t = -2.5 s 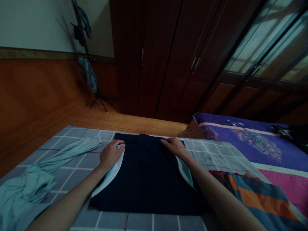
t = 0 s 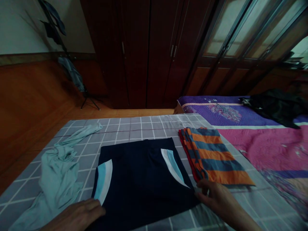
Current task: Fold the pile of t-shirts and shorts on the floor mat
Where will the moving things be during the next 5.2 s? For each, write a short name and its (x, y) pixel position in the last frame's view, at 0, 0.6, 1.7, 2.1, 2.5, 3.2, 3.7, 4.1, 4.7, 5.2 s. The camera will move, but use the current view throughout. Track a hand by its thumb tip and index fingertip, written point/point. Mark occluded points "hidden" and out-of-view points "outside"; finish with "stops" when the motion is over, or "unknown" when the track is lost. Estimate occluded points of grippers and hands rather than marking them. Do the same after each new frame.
navy shirt with white and light blue trim: (142, 180) (145, 176) (140, 178) (140, 178) (140, 178) (138, 175) (122, 182) (118, 177) (118, 176) (116, 179)
right hand: (196, 190)/(197, 191) (176, 153)/(177, 154) (163, 172)/(166, 154) (163, 172)/(167, 155) (176, 170)/(179, 159) (181, 179)/(184, 184) (154, 161)/(158, 151) (93, 200)/(90, 180) (104, 230)/(99, 194) (115, 222)/(104, 223)

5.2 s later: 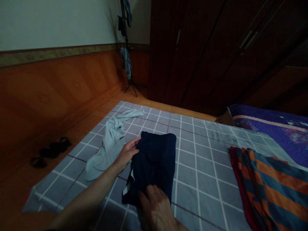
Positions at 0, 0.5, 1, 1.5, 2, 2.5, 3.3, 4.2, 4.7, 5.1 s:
navy shirt with white and light blue trim: (154, 167) (153, 167) (155, 171) (156, 171) (155, 171) (152, 170) (170, 181) (172, 172) stops
left hand: (139, 152)/(142, 138) (139, 152)/(143, 138) (144, 143)/(137, 133) (148, 152)/(144, 149) (130, 185)/(131, 178) (150, 137)/(146, 135) (164, 144)/(163, 134) (156, 187)/(156, 180) (152, 176)/(151, 172) (159, 146)/(157, 148)
right hand: (148, 203)/(140, 198) (144, 209)/(140, 210) (172, 193)/(177, 177) (171, 207)/(172, 178) (173, 214)/(170, 178) unknown

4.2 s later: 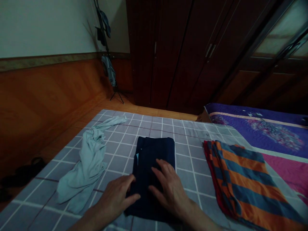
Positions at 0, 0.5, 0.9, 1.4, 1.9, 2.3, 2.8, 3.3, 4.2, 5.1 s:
navy shirt with white and light blue trim: (152, 173) (153, 174) (153, 173) (154, 177) (154, 177) (154, 177) (154, 177) (154, 177) (179, 181) (254, 191)
left hand: (136, 193)/(136, 185) (132, 181)/(132, 178) (141, 150)/(139, 152) (158, 175)/(156, 154) (156, 188)/(154, 161) (153, 156)/(151, 143) (155, 151)/(153, 139) (158, 144)/(155, 142) (177, 145)/(174, 142) (236, 206)/(248, 188)
right hand: (154, 185)/(152, 168) (165, 219)/(151, 196) outside/(149, 195) (160, 161)/(159, 147) (155, 168)/(158, 150) (155, 213)/(154, 182) (165, 198)/(163, 177) (175, 208)/(177, 210) (202, 222)/(191, 196) outside/(302, 227)

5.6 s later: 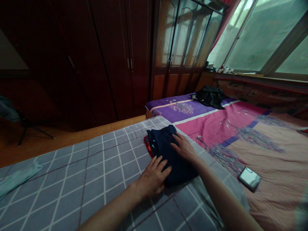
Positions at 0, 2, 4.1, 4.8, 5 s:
pale blue-grey t-shirt: (17, 180) outside (49, 208) (50, 198) (51, 197)
left hand: (163, 186)/(172, 169) outside outside outside (16, 230)/outside
right hand: (174, 145)/(174, 137) (126, 172)/(123, 158) (104, 161)/(110, 145) (98, 166)/(101, 171) (91, 176)/(95, 167)

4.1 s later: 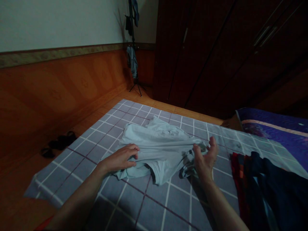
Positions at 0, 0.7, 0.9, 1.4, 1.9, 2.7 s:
left hand: (135, 163)/(139, 160) (141, 159)/(141, 160) (138, 142)/(136, 144) (134, 139)/(133, 143) (134, 150)/(132, 151) unknown
right hand: (191, 146)/(202, 136) (183, 145)/(180, 150) (178, 150)/(177, 142) (189, 147)/(190, 145) (190, 147)/(191, 145) (181, 149)/(181, 149)

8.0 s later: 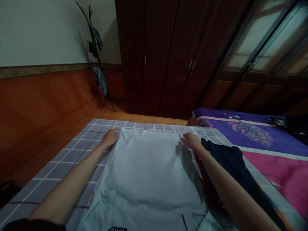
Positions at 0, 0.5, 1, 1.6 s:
pale blue-grey t-shirt: (148, 180) (148, 167) (149, 168) (146, 169)
left hand: (121, 138)/(120, 135) (124, 122)/(122, 122) (130, 125)/(129, 122) outside/(173, 212)
right hand: (182, 139)/(183, 138) (179, 128)/(181, 128) unknown

